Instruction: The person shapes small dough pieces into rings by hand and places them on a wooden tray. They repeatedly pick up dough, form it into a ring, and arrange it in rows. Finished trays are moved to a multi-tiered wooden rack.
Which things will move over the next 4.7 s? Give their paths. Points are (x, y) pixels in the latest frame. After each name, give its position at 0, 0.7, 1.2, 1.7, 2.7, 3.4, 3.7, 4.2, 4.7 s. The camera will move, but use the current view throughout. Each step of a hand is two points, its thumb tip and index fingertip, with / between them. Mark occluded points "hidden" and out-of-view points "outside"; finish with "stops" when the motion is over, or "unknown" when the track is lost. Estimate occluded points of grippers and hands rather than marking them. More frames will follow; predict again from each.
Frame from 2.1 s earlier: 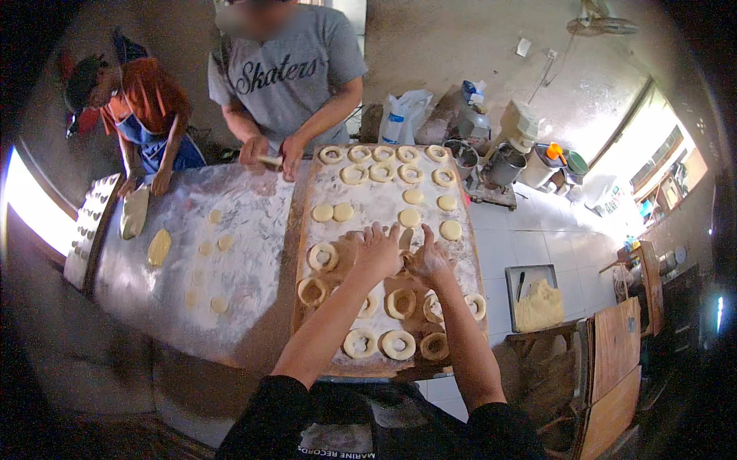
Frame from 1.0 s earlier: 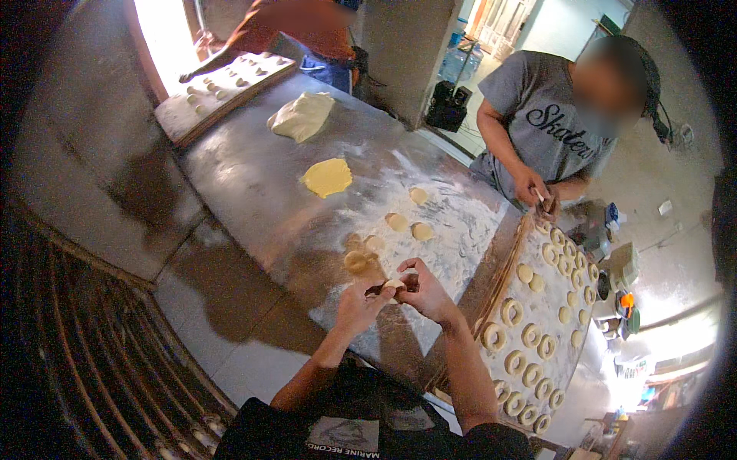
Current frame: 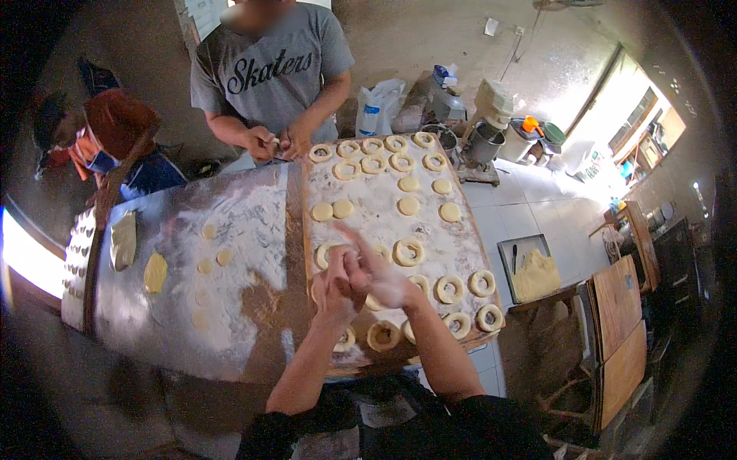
small dough piece: (351, 276) (465, 231) (448, 245) (441, 253) stops
small dough piece: (450, 212) (450, 212) (450, 212) (452, 211) (195, 302) (225, 274) (374, 254) (485, 231) (470, 246)
small dough piece: (409, 205) (409, 205) (409, 205) (408, 203) hidden (222, 332) stops
left hand: (352, 258)/(346, 252) (455, 211)/(448, 206) (436, 238)/(430, 209) (422, 213)/(409, 205) (213, 307)/(208, 303) (234, 269)/(243, 261) (351, 235)/(353, 233) (483, 211)/(474, 204) (459, 238)/(452, 212)
right hand: (357, 261)/(349, 245) (461, 205)/(454, 201) (439, 249)/(455, 217) (449, 216)/(457, 205) (217, 297)/(212, 282) (240, 261)/(234, 246) (397, 224)/(373, 209) (486, 206)/(485, 205) (464, 240)/(481, 216)

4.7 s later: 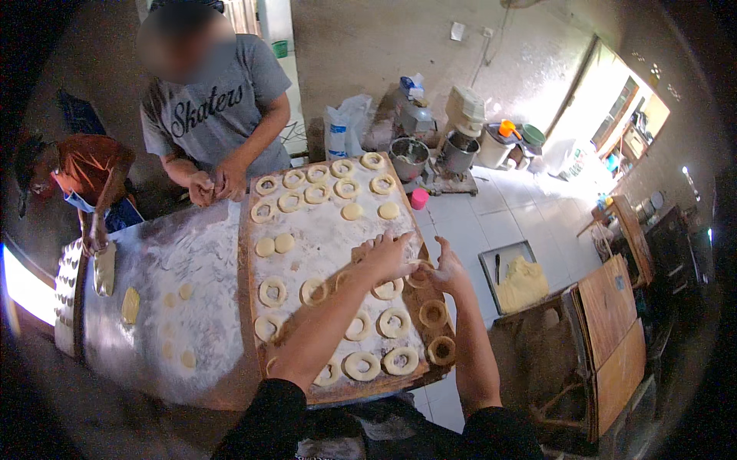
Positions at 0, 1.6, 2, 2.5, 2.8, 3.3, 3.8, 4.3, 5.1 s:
small dough piece: (389, 210) (164, 325) (160, 333) (194, 320) (273, 294) (336, 243) (346, 245) (339, 250) (339, 250)
small dough piece: (352, 212) (352, 212) (352, 212) (352, 212) (352, 212) (352, 212) (352, 212) (352, 212) (188, 348)
left hand: (412, 264)/(404, 236) (175, 330)/(172, 325) (171, 334)/(158, 322) (195, 315)/(207, 305) (257, 273)/(259, 270) (334, 224)/(332, 226) (341, 257)/(332, 219) (274, 302)/(264, 279) (173, 349)/(160, 337)
right hand: (420, 264)/(439, 237) (180, 329)/(173, 306) (169, 335)/(165, 312) (198, 307)/(197, 280) (278, 259)/(268, 251) (334, 224)/(330, 211) (342, 246)/(363, 212) (284, 268)/(284, 237) (171, 340)/(165, 320)

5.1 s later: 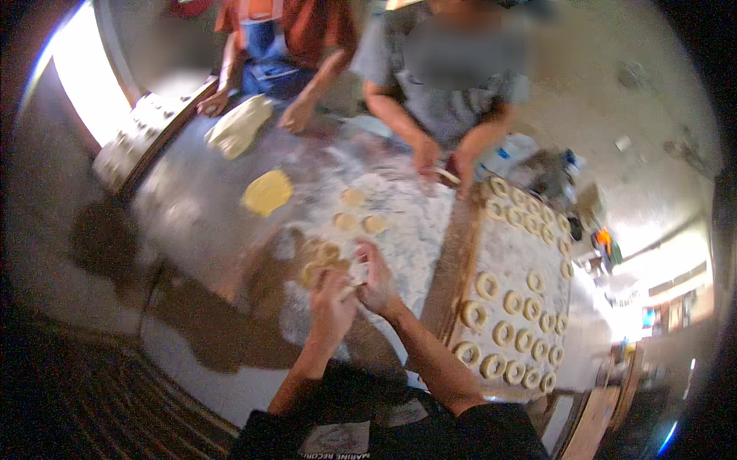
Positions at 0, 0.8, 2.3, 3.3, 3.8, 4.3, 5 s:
small dough piece: (340, 305) (340, 305) (346, 301) (361, 299) (521, 292) (577, 294) (564, 298)
small dough piece: (351, 287) (546, 291) stops
left hand: (347, 286)/(345, 267) (547, 272)/(543, 269) (334, 320)/(320, 308) (352, 284)/(343, 266) (511, 271)/(511, 269) (580, 283)/(577, 277) (554, 285)/(560, 267)
right hand: (347, 274)/(355, 249) (560, 278)/(551, 262) (344, 294)/(350, 284) (397, 251)/(350, 250) (527, 272)/(513, 260) (583, 285)/(570, 275) (557, 289)/(569, 275)

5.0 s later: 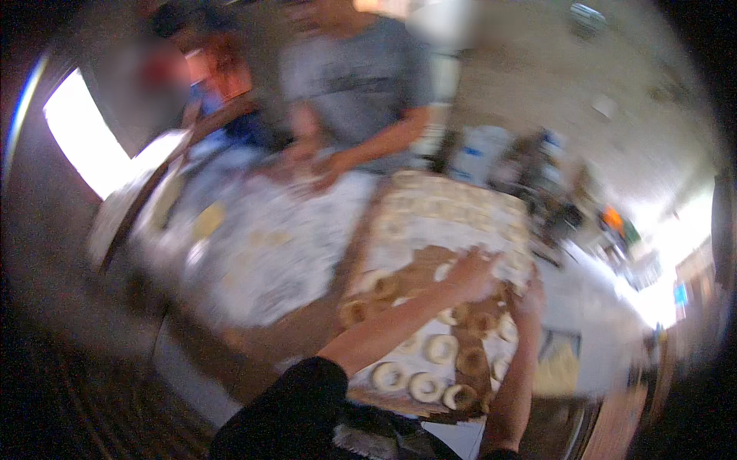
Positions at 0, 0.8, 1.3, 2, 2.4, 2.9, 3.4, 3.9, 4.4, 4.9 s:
small dough piece: (231, 271) (232, 259) (243, 258) (399, 256) (441, 260) (430, 260) (424, 267) stops
small dough piece: (232, 272) (232, 272) (232, 272) (232, 272) (232, 272) (232, 272) (244, 284) (210, 276) (218, 272) (370, 261)
left hand: (489, 278)/(495, 255) (235, 266)/(238, 263) (251, 255)/(247, 238) (399, 249)/(402, 243) (435, 246)/(435, 241) (415, 260)/(418, 233) (261, 291)/(254, 283) (218, 284)/(218, 280) (224, 272)/(230, 257) (351, 244)/(356, 242)
right hand: (504, 283)/(521, 264) (244, 263)/(246, 251) (256, 243)/(259, 239) (415, 250)/(406, 236) (451, 243)/(444, 230) (433, 260)/(453, 233) (257, 283)/(265, 277) (222, 281)/(225, 264) (231, 261)/(233, 243) (384, 231)/(373, 222)

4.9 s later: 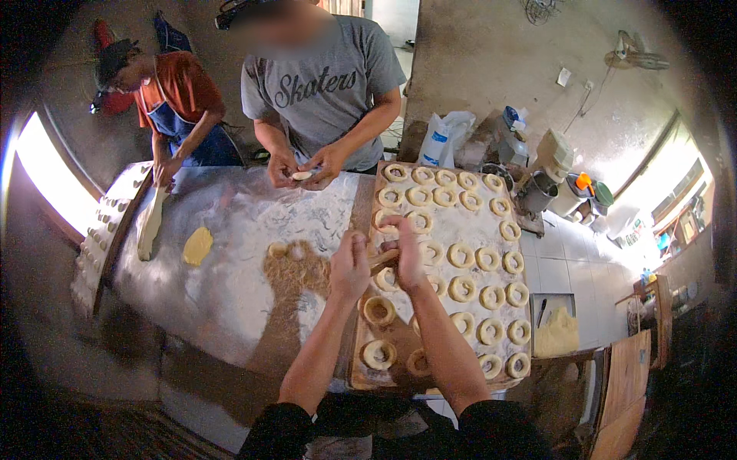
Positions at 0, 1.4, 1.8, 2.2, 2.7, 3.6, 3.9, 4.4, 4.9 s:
small dough piece: (299, 250) (299, 250) (286, 263) (286, 253) (391, 239) (503, 211) (503, 205) (485, 218) (474, 201)
left hand: (360, 242)/(363, 240) (340, 254)/(330, 228) (289, 268)/(284, 270) (290, 268)/(291, 265) (377, 240)/(366, 213) (492, 209)/(496, 207) (498, 195)/(491, 191) (472, 228)/(466, 202) (364, 264)/(377, 247)
right hand: (395, 223)/(379, 217) (347, 240)/(350, 217) (285, 256)/(288, 245) (289, 265)/(290, 244) (404, 215)/(396, 202) (515, 199)/(499, 193) (506, 190)/(491, 190) (483, 222)/(489, 204) (405, 264)/(392, 252)

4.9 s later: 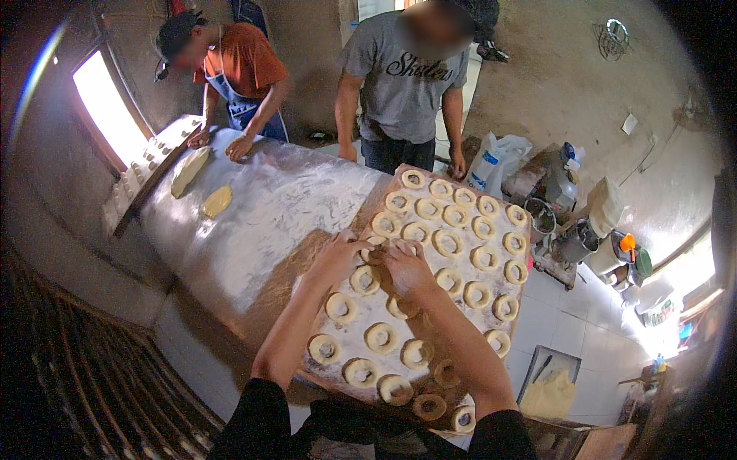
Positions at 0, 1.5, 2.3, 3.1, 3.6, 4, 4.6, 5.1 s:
wooden tray of dough rings: (428, 282) (437, 291) (431, 314) (421, 324) (471, 453) hidden outside outside
small dough piece: (447, 282) (436, 311) (434, 300) (435, 327) hidden hidden hidden outside
small dough piece: (477, 294) (466, 331) (460, 304) (473, 326) hidden hidden hidden outside
small dough piece: (506, 307) (497, 340) (498, 327) (506, 357) hidden hidden hidden outside
small dough piece: (515, 273) (507, 304) (507, 298) (512, 319) hidden hidden hidden outside
small dough piece: hidden (449, 280) (457, 302) (441, 337) hidden hidden hidden outside
small dough piece: (485, 259) (478, 292) (485, 308) (479, 335) hidden hidden hidden outside
small dough piece: hidden (416, 267) (421, 287) (399, 337) hidden hidden hidden outside
small dough piece: (373, 247) (378, 253) (367, 305) (346, 323) hidden hidden hidden hidden
small dough piece: (483, 228) (486, 259) (494, 284) (482, 305) hidden hidden hidden hidden
left hand: (351, 259)/(370, 247) (309, 322)/(306, 325) (296, 323)/(307, 315) (290, 349)/(310, 329) unknown
right hand: (390, 273)/(380, 257) (498, 402)/(489, 404) (513, 373)/(486, 366) (544, 377)/(515, 358) (700, 334)/(656, 347) unknown

